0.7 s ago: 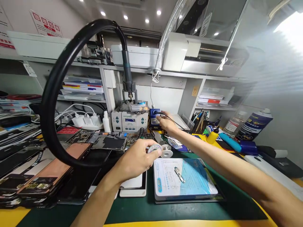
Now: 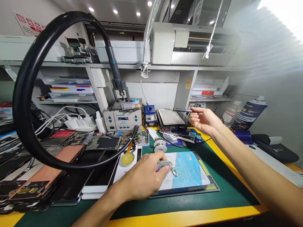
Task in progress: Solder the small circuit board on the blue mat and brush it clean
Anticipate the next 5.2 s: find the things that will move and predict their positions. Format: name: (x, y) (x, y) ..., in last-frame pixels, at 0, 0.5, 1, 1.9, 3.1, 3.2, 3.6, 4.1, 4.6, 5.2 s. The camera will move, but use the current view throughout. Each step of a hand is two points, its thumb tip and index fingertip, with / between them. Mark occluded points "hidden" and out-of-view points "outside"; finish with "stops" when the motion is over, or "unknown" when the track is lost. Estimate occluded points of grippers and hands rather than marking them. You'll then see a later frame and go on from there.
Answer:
green desoldering wick spool: (163, 166) (168, 169) (158, 163) (158, 178) (160, 180) (161, 180) (162, 178) (164, 180) stops
gray soldering iron: (186, 111) (197, 130) (198, 148) (197, 145) (200, 146) (200, 146) (198, 146) (199, 152) (198, 152) (198, 155)
left hand: (172, 166)/(168, 170) (174, 171)/(177, 167) (168, 164)/(166, 167) (161, 175)/(161, 183) (158, 181)/(164, 180) (159, 178)/(163, 180) (159, 175)/(165, 176) (159, 179)/(165, 176) (159, 184)/(166, 178) (160, 182)/(165, 177)
right hand: (191, 105)/(186, 106) (197, 124)/(201, 127) (199, 136)/(194, 138) (190, 146)/(196, 152) (191, 147)/(195, 150) (192, 146)/(196, 151) (191, 146)/(194, 150) (191, 151)/(193, 155) (189, 152)/(192, 157) (188, 153)/(193, 160)

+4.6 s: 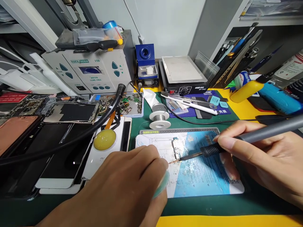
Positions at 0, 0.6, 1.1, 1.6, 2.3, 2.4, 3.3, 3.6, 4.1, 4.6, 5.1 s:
green desoldering wick spool: (161, 183) (161, 182) (161, 182) (161, 183) (161, 186) (161, 186) (151, 165) (155, 175) (155, 174) stops
gray soldering iron: (237, 141) (239, 150) (242, 150) (243, 151) (241, 154) (241, 153) (253, 123) (272, 121) outside outside (302, 119)
left hand: (152, 185)/(165, 179) (153, 181)/(162, 175) (157, 176)/(158, 183) (156, 174)/(158, 180) (156, 177)/(158, 184) (156, 175)/(158, 182) (155, 160)/(155, 156) (177, 190)/(164, 153) (205, 204)/(194, 169) (199, 200)/(199, 201) (130, 101)/(124, 104)
right hand: (218, 142)/(221, 150) (217, 146)/(227, 161) (219, 141)/(228, 157) (218, 141)/(225, 157) (218, 143)/(226, 161) (216, 145)/(224, 162) (229, 117)/(233, 127) (238, 115)/(245, 127) (269, 107)/(266, 123) (280, 107)/(259, 124) (276, 105)/(258, 123)

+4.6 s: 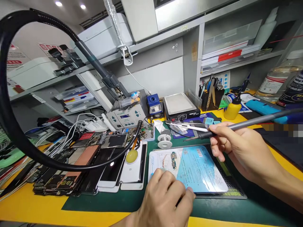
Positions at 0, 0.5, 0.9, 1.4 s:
gray soldering iron: (226, 129) (227, 130) (226, 128) (212, 135)
left hand: (189, 192)/(190, 194) (145, 130)/(142, 133) (146, 138)/(143, 142) (164, 190)/(167, 178)
right hand: (209, 125)/(214, 135) (208, 124)/(214, 135) (207, 127)/(210, 134) (197, 135)/(200, 141)

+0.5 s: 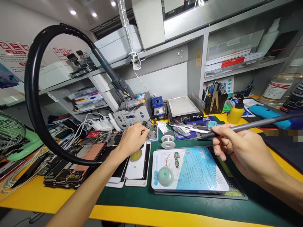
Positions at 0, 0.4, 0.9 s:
gray soldering iron: (228, 131) (227, 130) (213, 136)
left hand: (149, 130)/(146, 132) (151, 137)/(148, 141) (167, 186)/(170, 175)
right hand: (210, 126)/(216, 136) (209, 128)/(212, 135) (200, 136)/(202, 141)

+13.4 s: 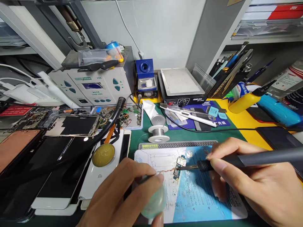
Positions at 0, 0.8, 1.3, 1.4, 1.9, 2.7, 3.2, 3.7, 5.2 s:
small circuit board: (179, 168) (179, 168) (179, 168) (179, 168) (179, 168) (193, 178) (190, 182) (190, 182) (192, 183)
green desoldering wick spool: hidden hidden (155, 183) (154, 186) (162, 196) (176, 213) (143, 190) hidden hidden
gray soldering iron: (237, 162) (245, 163) (245, 163) (244, 163) (241, 152) (269, 142) (255, 142) (249, 144) (255, 151)
right hand: (208, 155)/(215, 172) (208, 162)/(212, 171) (211, 158)/(216, 169) (211, 158)/(215, 169) (220, 146)/(220, 158) (245, 138)/(249, 141) (240, 138)/(244, 141) (234, 141)/(236, 142) (234, 149)/(236, 154)

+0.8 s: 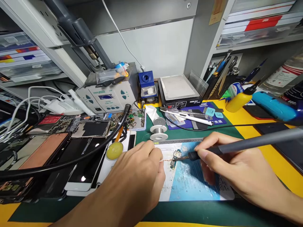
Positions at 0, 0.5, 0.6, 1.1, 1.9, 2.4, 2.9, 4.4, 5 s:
small circuit board: (175, 159) (175, 159) (175, 159) (175, 159) (185, 166) (181, 168) (181, 168) (184, 169) (184, 170)
green desoldering wick spool: hidden (154, 169) (153, 171) (159, 178) (170, 191) (143, 171) hidden hidden (154, 179)
gray soldering iron: (223, 149) (223, 149) (221, 148) (222, 141) (239, 131) (231, 132) (226, 134) (230, 139) (229, 133)
left hand: (156, 160)/(157, 168) (156, 157)/(159, 166) (156, 158)/(159, 167) (154, 159)/(157, 160) (171, 177)/(179, 176) (151, 162)/(153, 166) (163, 174)/(165, 181) (172, 175)/(175, 180) (160, 167)/(167, 170)
right hand: (194, 150)/(200, 158) (196, 147)/(203, 157) (195, 146)/(202, 156) (205, 138)/(208, 148) (223, 129)/(226, 131) (221, 130)/(222, 132) (216, 133)/(217, 133) (216, 139)/(217, 143) (215, 135)/(217, 138)

